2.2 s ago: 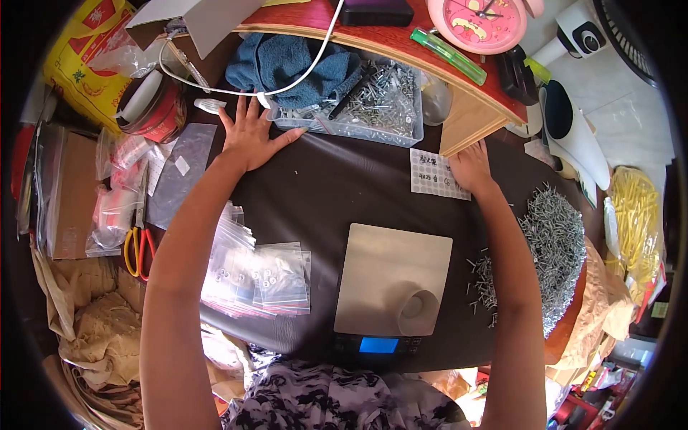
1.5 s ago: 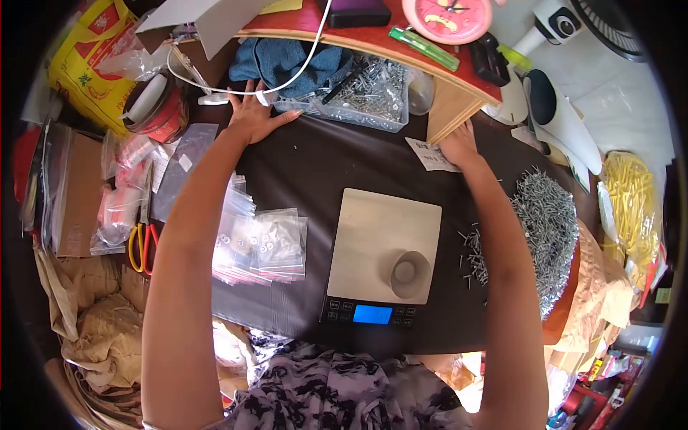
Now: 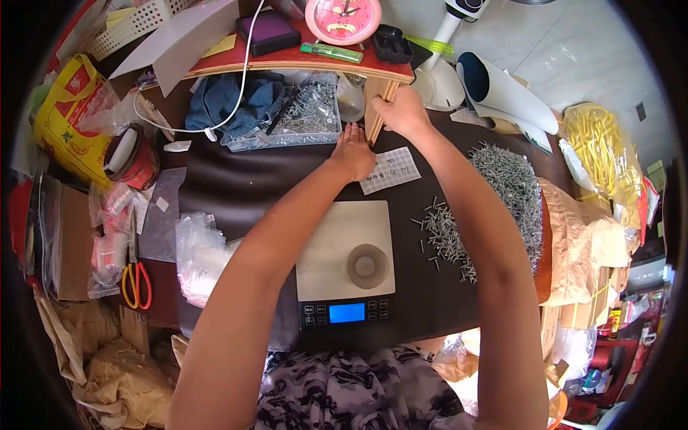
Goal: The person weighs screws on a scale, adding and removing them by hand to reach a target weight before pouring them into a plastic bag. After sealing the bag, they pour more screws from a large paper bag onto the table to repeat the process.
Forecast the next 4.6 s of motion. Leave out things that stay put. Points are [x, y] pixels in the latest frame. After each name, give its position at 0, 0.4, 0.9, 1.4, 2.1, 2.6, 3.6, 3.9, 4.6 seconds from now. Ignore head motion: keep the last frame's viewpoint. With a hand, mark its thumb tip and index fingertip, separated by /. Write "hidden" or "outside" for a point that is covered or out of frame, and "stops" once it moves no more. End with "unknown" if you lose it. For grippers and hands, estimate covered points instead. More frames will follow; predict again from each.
small clear zip bag: [249, 266] [249, 266] [249, 266] [249, 266] [252, 272] [248, 270] [318, 350] [341, 384] [350, 372]
handful of silver screws: hidden hidden hidden [431, 220] [452, 225] [468, 216] [363, 268] stops
left hand: [368, 152]/[357, 129] [369, 150]/[359, 127] [326, 183]/[327, 170] [241, 322]/[239, 305] [252, 295]/[255, 287] [249, 293]/[250, 285] [293, 342]/[300, 338] [344, 387]/[333, 385] [334, 391]/[328, 388]
right hand: [371, 101]/[384, 107] [370, 106]/[382, 112] [391, 142]/[398, 127] [426, 235]/[436, 213] [450, 233]/[450, 220] [459, 227]/[460, 214] [336, 351]/[336, 338] [344, 378]/[350, 373] [376, 369]/[376, 364]

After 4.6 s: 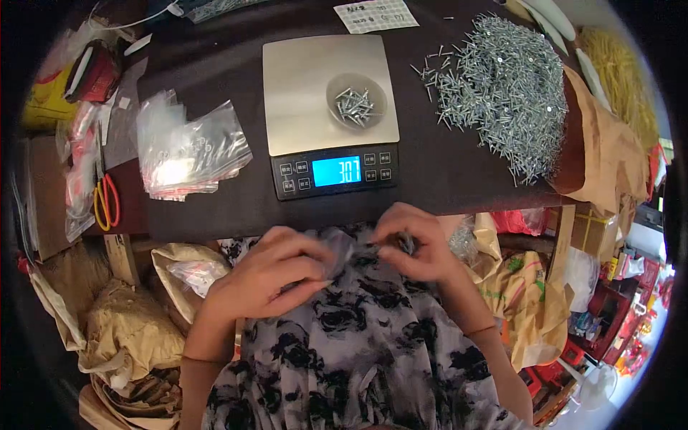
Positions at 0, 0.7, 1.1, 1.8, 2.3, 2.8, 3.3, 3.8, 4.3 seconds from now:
small clear zip bag: [342, 253] [297, 244] [294, 245] [202, 201] [198, 195] [211, 206] [237, 214] [232, 210] [244, 212]
left hand: [321, 286]/[313, 281] [329, 267]/[325, 225] [322, 260]/[315, 222] [220, 190]/[218, 164] [186, 176]/[196, 157] [224, 200]/[219, 171] [268, 214]/[252, 179] [263, 203]/[240, 182] [272, 204]/[251, 181]
right hand: [379, 249]/[379, 241] [360, 215]/[343, 202] [362, 102]/[352, 93] [455, 92]/[456, 87] [408, 97]/[410, 86] [432, 89]/[439, 84] [402, 90]/[405, 85] [422, 96]/[417, 83] [369, 94]/[371, 84]

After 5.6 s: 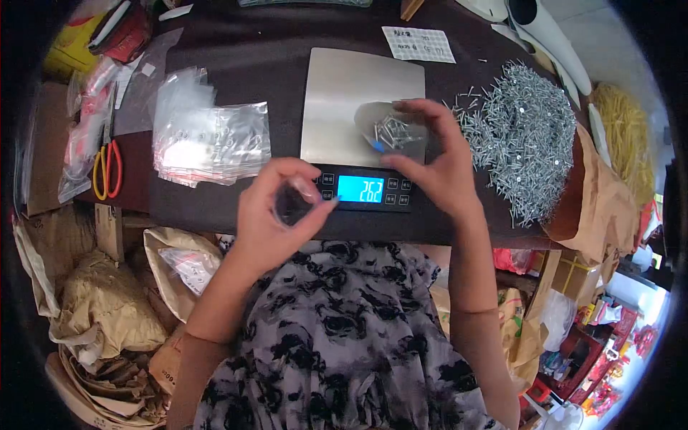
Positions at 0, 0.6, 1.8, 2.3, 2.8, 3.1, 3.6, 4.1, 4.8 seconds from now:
small translucent plastic cup: [392, 131] [403, 122] [384, 127] stops
small clear zip bag: [295, 200] [332, 192] [371, 265] [383, 293] hidden hidden hidden hidden hidden
small clear zip bag: [235, 135] [235, 135] [235, 135] [235, 135] [235, 135] [235, 135] [235, 135] [235, 135] [252, 138]
handful of silver screws: [394, 133] [329, 199] hidden [382, 285] hidden hidden hidden hidden hidden
handful of silver screws: hidden hidden hidden hidden hidden [483, 140] [495, 128] [449, 109] [380, 133]
left hand: [328, 202]/[313, 175] [364, 202]/[353, 164] [362, 278]/[362, 270] [361, 306]/[365, 292] [341, 256]/[352, 230] [255, 197]/[254, 171] [243, 190]/[242, 168] [260, 189]/[260, 167] [246, 173]/[254, 162]
right hand: [385, 165]/[406, 107] [401, 155]/[414, 90] [383, 281]/[389, 269] [392, 314]/[409, 306] [488, 215]/[495, 199] [490, 161]/[481, 133] [494, 133]/[493, 122] [452, 121]/[446, 105] [491, 139]/[482, 131]

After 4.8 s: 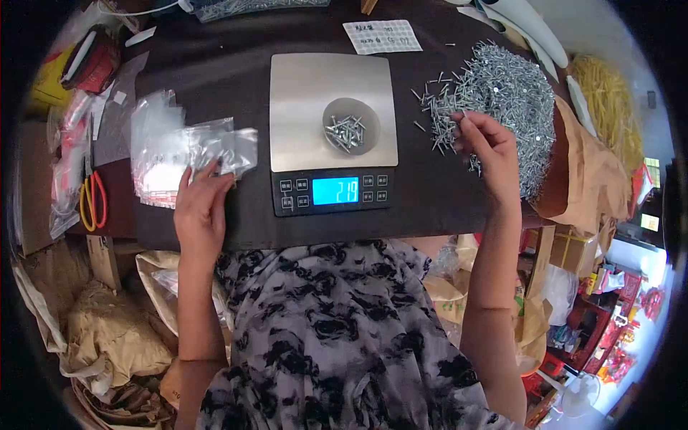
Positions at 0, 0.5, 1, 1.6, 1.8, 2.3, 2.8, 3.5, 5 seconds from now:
small clear zip bag: [224, 154] [229, 181] [298, 224] [311, 240] [347, 259] [362, 281] [348, 265] [270, 222] [342, 219]
left hand: [221, 189]/[227, 178] [208, 190]/[214, 183] [303, 232]/[292, 225] [314, 249]/[310, 224] [340, 280]/[340, 256] [351, 302]/[337, 296] [344, 300]/[339, 293] [273, 245]/[267, 243] [323, 240]/[324, 226]
right hand: [463, 123]/[453, 116] [438, 131]/[434, 124] [424, 118]/[409, 115] [424, 111]/[405, 118] [345, 245]/[343, 241] [365, 249]/[367, 240] [355, 131]/[357, 123] [438, 107]/[440, 100] [377, 218]/[375, 195]

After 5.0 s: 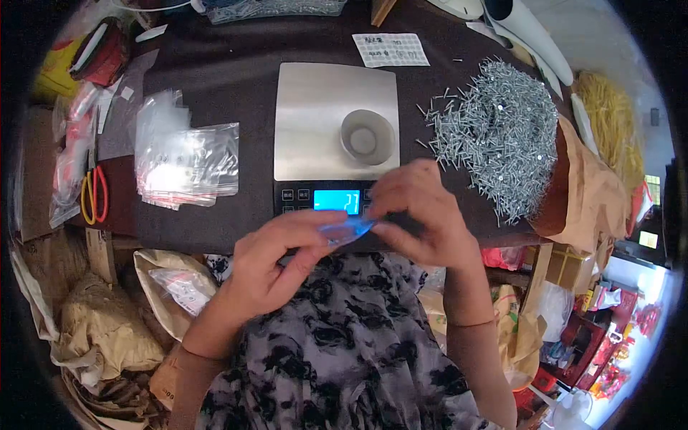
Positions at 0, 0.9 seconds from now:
small clear zip bag: [342, 232] [350, 267]
left hand: [323, 252]/[324, 238] [331, 279]/[333, 270]
right hand: [377, 233]/[375, 211] [376, 292]/[394, 281]

